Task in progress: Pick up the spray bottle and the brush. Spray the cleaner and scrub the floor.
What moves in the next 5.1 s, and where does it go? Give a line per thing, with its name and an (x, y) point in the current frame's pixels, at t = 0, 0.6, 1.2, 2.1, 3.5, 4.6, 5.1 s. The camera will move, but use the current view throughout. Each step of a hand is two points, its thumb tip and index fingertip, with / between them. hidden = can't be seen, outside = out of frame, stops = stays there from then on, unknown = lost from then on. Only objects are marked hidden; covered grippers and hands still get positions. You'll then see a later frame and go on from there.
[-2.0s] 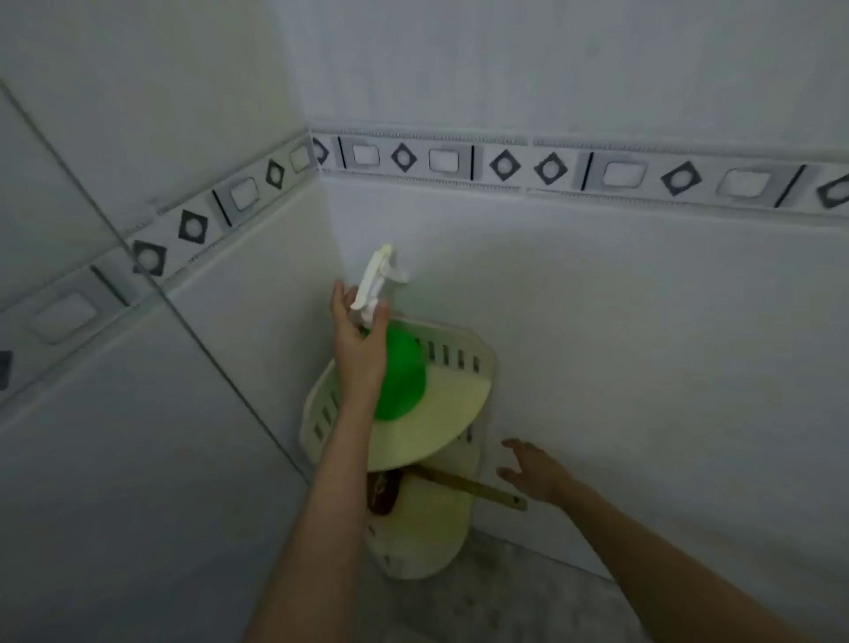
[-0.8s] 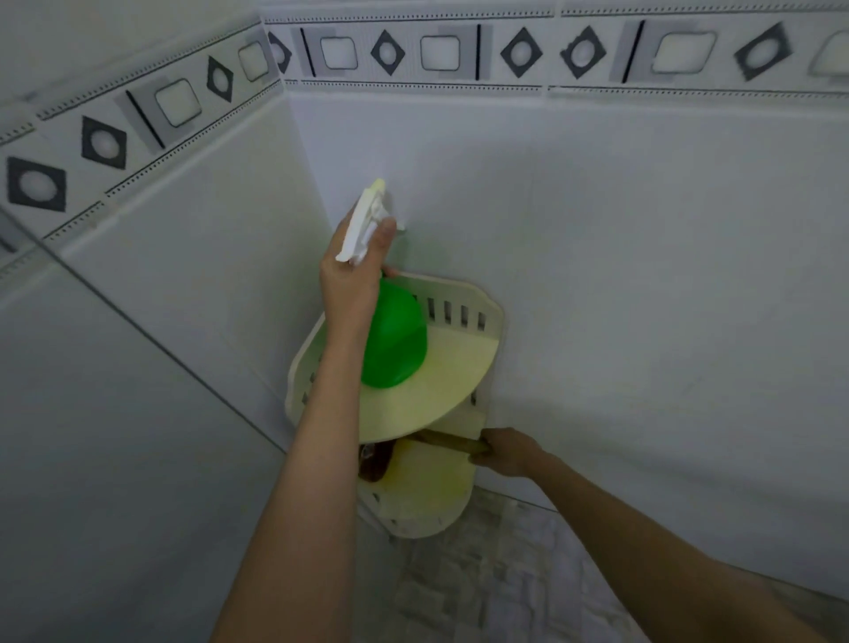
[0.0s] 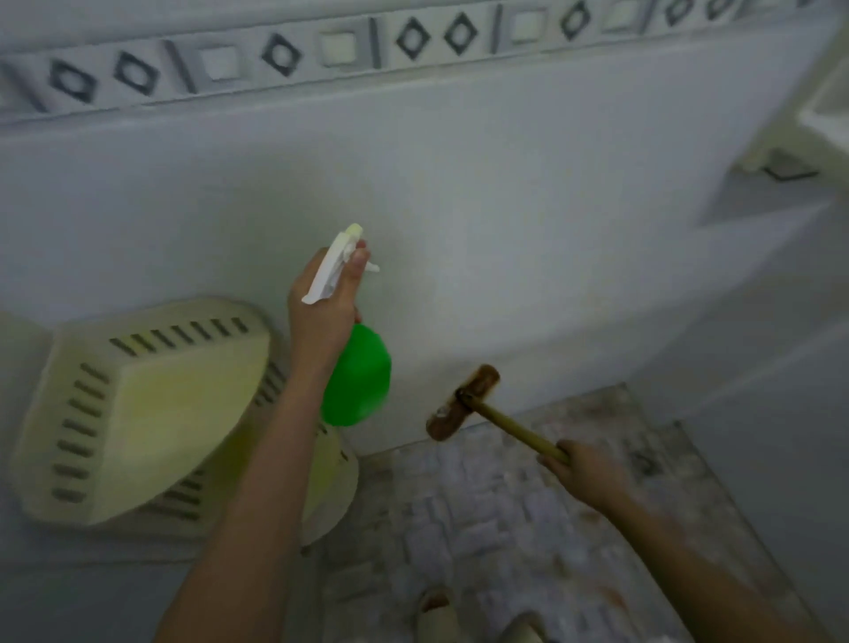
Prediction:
green spray bottle with white trigger: (356, 358) (629, 468) (614, 521) (622, 555) (626, 542) (633, 530) (633, 539)
wooden-handled scrub brush: (475, 403) (800, 490) (763, 603) (757, 624) (728, 605) (736, 567) (766, 602)
left hand: (357, 250)/(360, 241) (710, 426)/(703, 430) (705, 541)/(689, 540) (702, 575)/(680, 575) (705, 558)/(685, 559) (705, 530)/(693, 536) (709, 541)/(697, 548)
right hand: (539, 456)/(557, 467) (801, 571)/(801, 595) (747, 642)/outside outside (761, 638)/(757, 638) (751, 595)/(750, 593) (784, 630)/(782, 633)

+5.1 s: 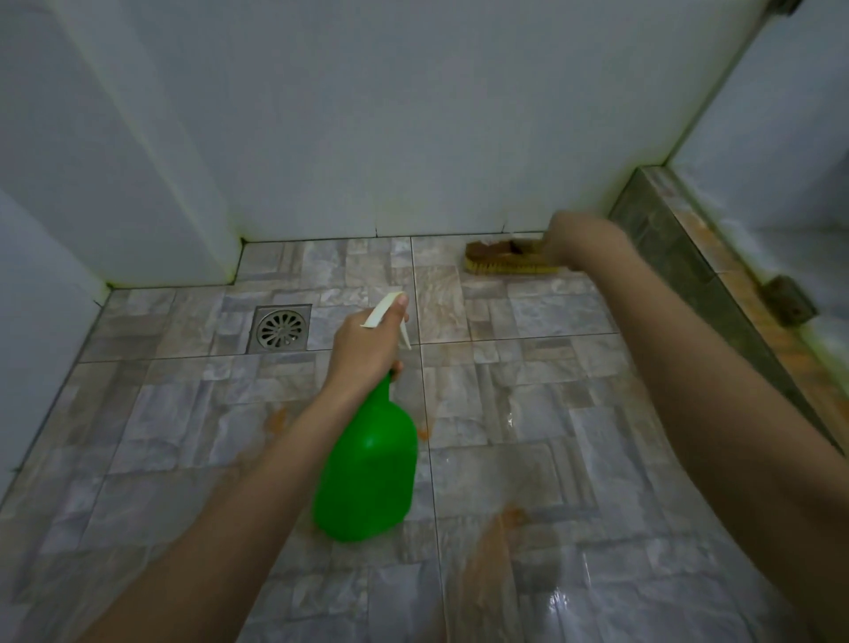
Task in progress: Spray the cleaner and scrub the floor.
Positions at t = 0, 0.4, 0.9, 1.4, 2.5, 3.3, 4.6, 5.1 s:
green spray bottle with white trigger: (370, 444) (386, 442) (400, 446) (399, 474) (287, 601) (207, 601) (81, 566) (22, 607)
wooden-handled scrub brush: (517, 252) (561, 275) (574, 250) (615, 326) (459, 412) (347, 349) (238, 306) (204, 360)
left hand: (399, 290)/(410, 321) (413, 286)/(421, 319) (433, 292)/(441, 322) (443, 317)/(447, 351) (330, 406)/(340, 425) (221, 399)/(243, 416) (74, 365)/(120, 388) (8, 407)/(47, 425)
right hand: (557, 254)/(559, 260) (614, 260)/(613, 270) (615, 267)/(619, 273) (678, 320)/(683, 331) (518, 393)/(496, 380) (390, 347)/(376, 332) (268, 317)/(260, 297) (248, 406)/(221, 350)

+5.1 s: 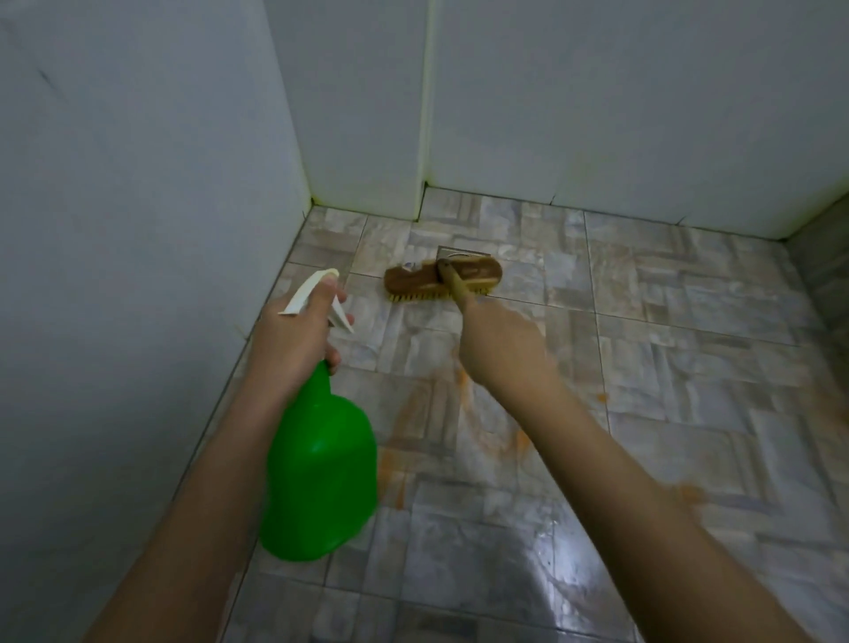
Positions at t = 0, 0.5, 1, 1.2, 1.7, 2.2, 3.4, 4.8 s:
green spray bottle with white trigger: (318, 440) (250, 474) (220, 513) (198, 539) (133, 632) outside (345, 608) (328, 561)
wooden-handled scrub brush: (447, 274) (397, 241) (345, 226) (317, 313) (315, 342) (406, 337) (560, 378) (495, 306)
left hand: (327, 271)/(346, 296) (263, 291)/(285, 317) (221, 317)/(249, 342) (205, 334)/(236, 361) (157, 385)/(196, 412) (261, 427)/(282, 445) (465, 412)/(445, 469) (405, 367)/(413, 409)
right hand: (482, 324)/(459, 269) (425, 274)/(402, 229) (373, 263)/(347, 216) (371, 360)/(337, 316) (377, 391)/(319, 323) (446, 396)/(404, 323) (598, 451)/(560, 362) (537, 353)/(499, 297)

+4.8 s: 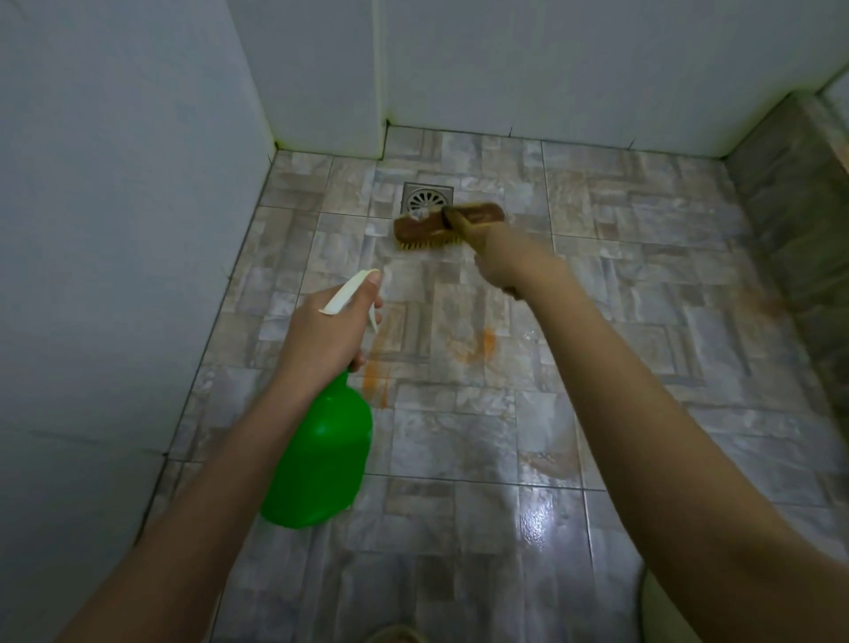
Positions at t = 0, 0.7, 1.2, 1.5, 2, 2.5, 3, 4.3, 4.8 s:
green spray bottle with white trigger: (325, 427) (381, 438) (363, 428) (325, 445) (239, 487) (181, 543) (149, 605) (208, 521) (298, 490)
wooden-handled scrub brush: (454, 221) (537, 274) (521, 286) (505, 346) (382, 331) (353, 354) (298, 419) (366, 300) (477, 282)
left hand: (374, 267)/(385, 307) (457, 288)/(457, 332) (430, 275)/(435, 321) (384, 284)/(394, 324) (280, 304)/(297, 342) (199, 342)/(227, 375) (146, 380)/(187, 412) (223, 330)/(252, 371) (352, 312)/(364, 353)
right hand: (493, 259)/(458, 213) (577, 324)/(542, 266) (562, 339)/(532, 289) (553, 405)/(501, 340) (444, 376)/(387, 318) (425, 395)/(358, 344) (380, 435)/(310, 398) (410, 374)/(373, 297) (507, 350)/(492, 283)

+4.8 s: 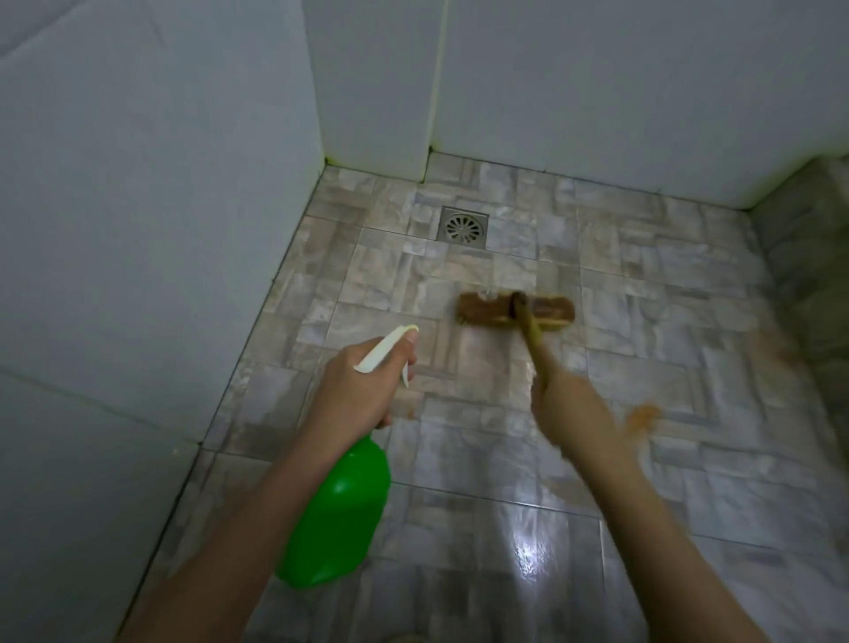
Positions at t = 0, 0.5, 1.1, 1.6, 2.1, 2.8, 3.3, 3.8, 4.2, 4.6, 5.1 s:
green spray bottle with white trigger: (345, 488) (459, 513) (514, 497) (558, 531) (594, 577) (580, 581) (585, 577) (591, 563) (628, 546) (672, 517) (703, 425)
wooden-handled scrub brush: (520, 309) (612, 278) (673, 312) (720, 349) (719, 351) (727, 358) (794, 449) (726, 386) (775, 375) (833, 376) outside
left hand: (409, 325)/(414, 364) (578, 391)/(562, 429) (638, 396)/(608, 437) (652, 401)/(634, 442) (678, 433)/(659, 482) (658, 431)/(641, 482) (663, 426)/(649, 469) (661, 410)/(648, 449) (706, 395)/(679, 433) (750, 369)/(729, 409) (840, 336)/(799, 372)
right hand: (543, 376)/(535, 312) (649, 313)/(635, 294) (741, 353)/(714, 323) (769, 402)/(745, 352) (770, 406)/(735, 353) (779, 413)/(742, 361) outside/(810, 435) (792, 452)/(738, 403) (822, 429)/(780, 366) outside/(834, 357) outside

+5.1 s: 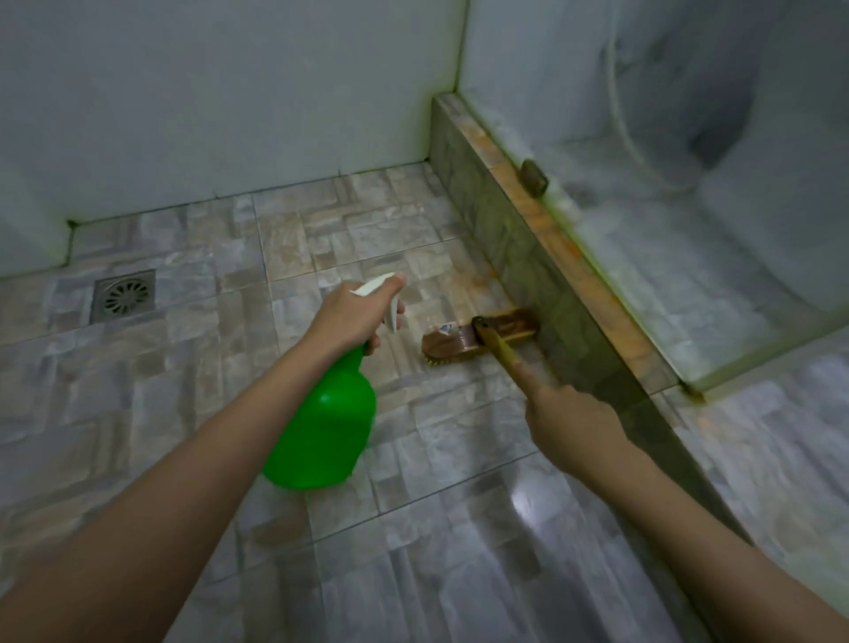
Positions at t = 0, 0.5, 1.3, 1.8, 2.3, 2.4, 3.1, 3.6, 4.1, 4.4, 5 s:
green spray bottle with white trigger: (329, 408) (372, 371) (342, 350) (325, 363) (329, 409) (327, 414) (294, 465) (258, 468) (290, 441) (296, 420) (283, 418)
wooden-handled scrub brush: (484, 331) (487, 331) (440, 252) (444, 256) (487, 341) (493, 354) (489, 346) (489, 297) (510, 359) (520, 363) (513, 347)
left hand: (400, 269)/(402, 312) (441, 259)/(432, 298) (393, 222)/(388, 258) (365, 232)/(375, 266) (377, 266)/(385, 296) (380, 267)/(389, 299) (331, 301)/(345, 326) (280, 306)/(303, 321) (300, 295)/(328, 321) (317, 286)/(339, 305) (308, 273)/(330, 292)
right hand: (540, 397)/(516, 336) (538, 396)/(520, 336) (481, 297)/(451, 250) (486, 306)/(457, 250) (544, 401)/(508, 332) (548, 427)/(517, 351) (468, 402)/(447, 379) (419, 322)/(442, 323) (487, 352)/(499, 342) (508, 340)/(515, 327) (492, 331)/(505, 315)

